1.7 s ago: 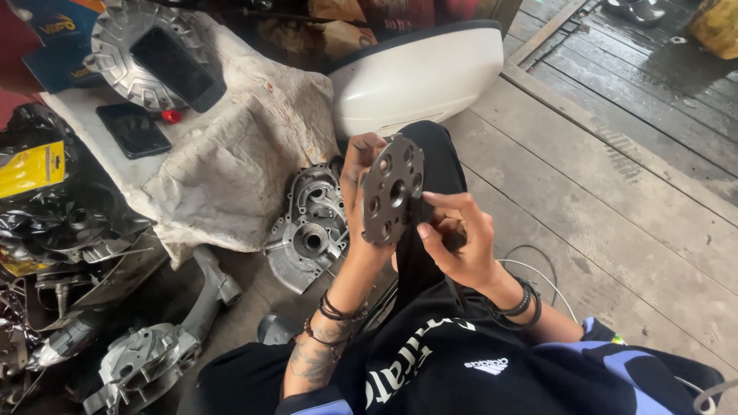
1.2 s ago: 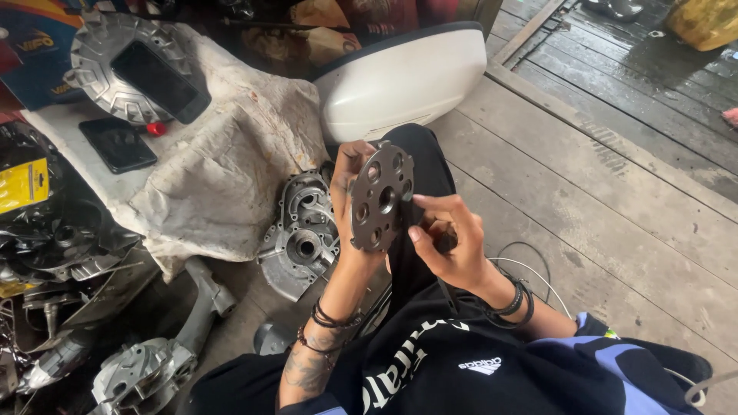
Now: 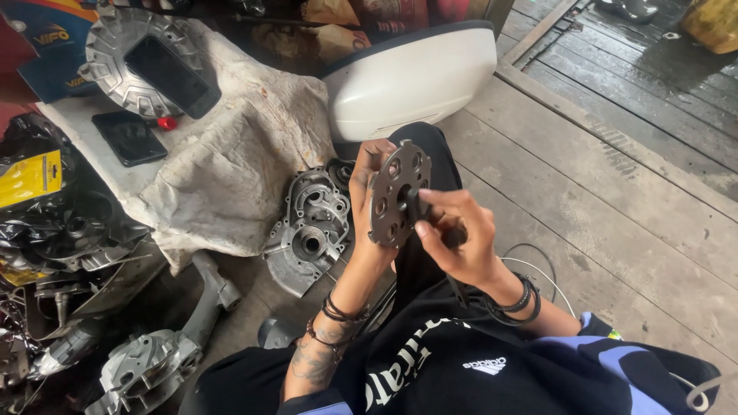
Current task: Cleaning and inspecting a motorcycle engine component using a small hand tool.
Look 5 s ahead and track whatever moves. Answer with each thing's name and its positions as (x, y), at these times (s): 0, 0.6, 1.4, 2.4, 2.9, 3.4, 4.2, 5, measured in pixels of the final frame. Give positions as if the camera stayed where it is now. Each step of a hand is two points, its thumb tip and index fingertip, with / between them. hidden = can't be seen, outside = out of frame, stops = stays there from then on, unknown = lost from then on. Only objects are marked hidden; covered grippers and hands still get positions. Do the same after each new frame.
round perforated metal clutch plate: (399, 194) (398, 194) (338, 211) (223, 273) (223, 270) (228, 251) (255, 241) (253, 247)
long dark flat file: (438, 246) (437, 238) (383, 240) (311, 317) (313, 315) (315, 295) (336, 292) (335, 295)
left hand: (383, 163)/(393, 152) (383, 166)/(394, 153) (317, 182)/(327, 170) (193, 257)/(205, 239) (185, 260)/(201, 238) (180, 244)/(207, 212) (220, 228)/(227, 208) (220, 235)/(226, 213)
right hand: (422, 221)/(422, 194) (424, 213)/(424, 188) (367, 220)/(361, 194) (283, 301)/(266, 285) (284, 297)/(269, 280) (289, 273)/(276, 252) (304, 271)/(293, 249) (305, 274)/(293, 256)

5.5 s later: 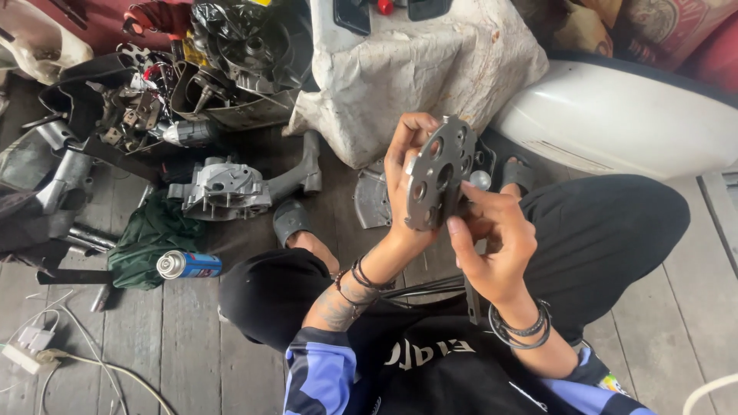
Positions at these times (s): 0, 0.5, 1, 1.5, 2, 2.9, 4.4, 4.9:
long dark flat file: (464, 254) (463, 256) (459, 273) (460, 270) (466, 259) (464, 278) stops
right hand: (454, 217)/(462, 187) (453, 226)/(462, 196) (451, 238)/(456, 213) (452, 237)/(457, 211) (458, 227)/(465, 201) (452, 247)/(458, 222) stops

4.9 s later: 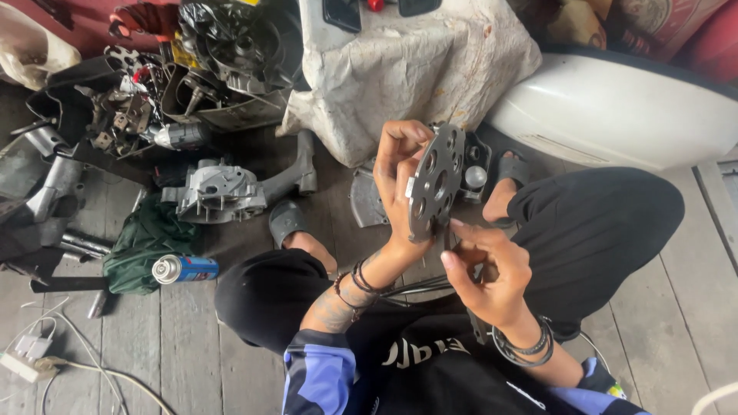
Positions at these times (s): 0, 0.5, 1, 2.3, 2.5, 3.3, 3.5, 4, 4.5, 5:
round perforated metal clutch plate: (437, 182) (437, 183) (436, 183) (450, 191) (449, 187) (451, 193) stops
long dark flat file: (462, 280) (462, 271) (463, 278) (471, 264) (470, 267) (480, 253) (472, 269) (482, 254) (470, 268) (481, 248)
left hand: (422, 154)/(423, 137) (420, 150)/(422, 138) (420, 150)/(422, 138) (440, 158)/(443, 146) (434, 154)/(441, 141) (442, 157)/(444, 149) (441, 156)/(443, 148) (449, 160)/(454, 154) (444, 158)/(446, 150) (449, 161)/(453, 155)
right hand: (451, 251)/(454, 227) (453, 238)/(455, 213) (450, 246)/(453, 223) (462, 233)/(468, 207) (460, 237)/(465, 211) (473, 219)/(480, 192) (464, 238)/(467, 214) (477, 218)/(483, 195) (460, 236)/(466, 214) (474, 217)/(483, 192)

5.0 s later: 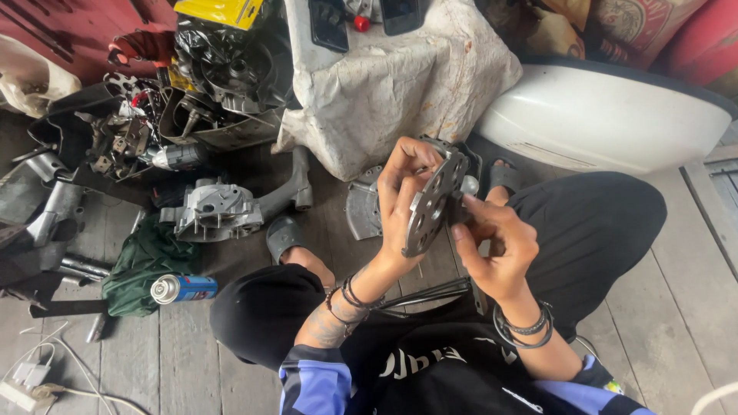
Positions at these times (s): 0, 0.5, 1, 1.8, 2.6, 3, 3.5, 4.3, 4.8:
round perforated metal clutch plate: (436, 202) (441, 209) (435, 209) (420, 193) (415, 196) (410, 196) (412, 187) (388, 148) (376, 142)
long dark flat file: (467, 254) (470, 244) (459, 271) (437, 282) (435, 281) (443, 262) (437, 273) (450, 92) (437, 100)
left hand: (429, 171)/(433, 166) (433, 176)/(439, 170) (426, 173)/(433, 166) (404, 163)/(410, 153) (401, 164)/(404, 153) (397, 164)/(399, 155) (393, 157)/(397, 152) (378, 118)/(393, 119) (378, 110)/(390, 121)
right hand: (459, 224)/(466, 199) (463, 215)/(471, 188) (442, 242)/(450, 211) (418, 260)/(421, 236) (416, 258)/(417, 234) (425, 233)/(428, 207) (415, 248)/(412, 227) (401, 122)/(410, 103) (395, 134)/(407, 116)

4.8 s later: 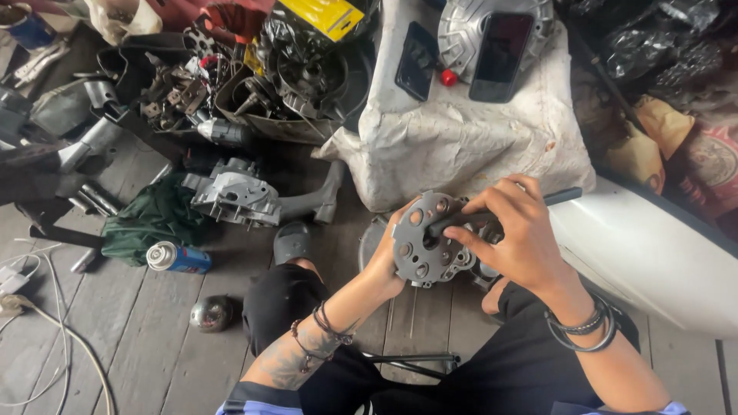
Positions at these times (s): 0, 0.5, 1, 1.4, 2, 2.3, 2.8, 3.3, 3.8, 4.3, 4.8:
round perforated metal clutch plate: (427, 237) (424, 242) (424, 246) (421, 247) (423, 248) (431, 256) (438, 261) (440, 260) (439, 261) (440, 262) (427, 230)
long dark flat file: (505, 212) (518, 213) (529, 205) (512, 220) (528, 213) (522, 216) (527, 214) (523, 216) (515, 219) (514, 219) (481, 242)
left hand: (442, 209)/(449, 220) (447, 205)/(445, 230) (442, 220)/(445, 222) (449, 228)/(454, 222) (445, 223)/(435, 232) (462, 240)/(462, 233) (450, 225)/(453, 241) (444, 227)/(453, 241) (446, 235)/(456, 237) (446, 235)/(458, 238) (430, 220)/(446, 196)
right hand: (447, 227)/(467, 214) (457, 231)/(483, 217) (464, 229)/(496, 213) (451, 251)/(481, 231) (460, 244)/(489, 221) (459, 255)/(484, 231) (462, 242)/(489, 221) (463, 242)/(488, 222) (455, 243)/(484, 226) (454, 246)/(482, 229) (424, 253)/(447, 238)

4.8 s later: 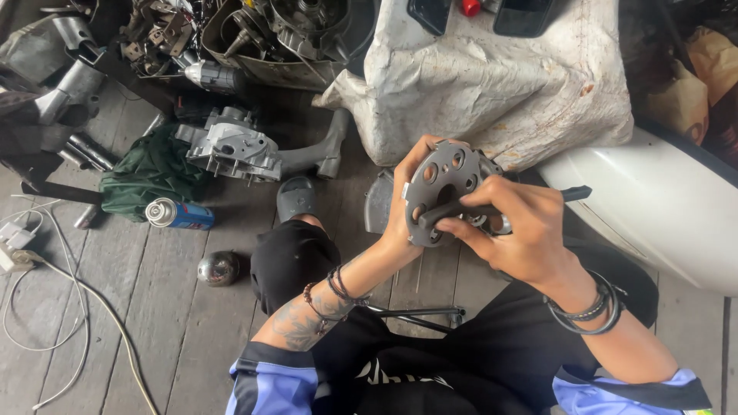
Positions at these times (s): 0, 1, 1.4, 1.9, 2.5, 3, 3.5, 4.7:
round perforated metal clutch plate: (445, 193) (421, 185) (422, 186) (428, 190) (436, 192) (439, 194) (447, 198) (437, 194)
long dark flat file: (505, 205) (485, 218) (481, 226) (481, 229) (485, 226) (486, 231) (509, 216) (513, 215)
left hand: (449, 182)/(468, 151) (432, 181)/(437, 152) (420, 173)/(429, 146) (416, 165)/(433, 146) (424, 159)/(451, 152) (434, 162)/(459, 159) (447, 164)/(465, 169) (456, 164)/(471, 160)
right hand: (439, 217)/(465, 201) (429, 225)/(452, 215) (425, 235)/(446, 222) (426, 239)/(447, 227) (434, 236)/(454, 226) (431, 244)/(454, 231) (443, 229)/(468, 215) (455, 235)/(476, 218)

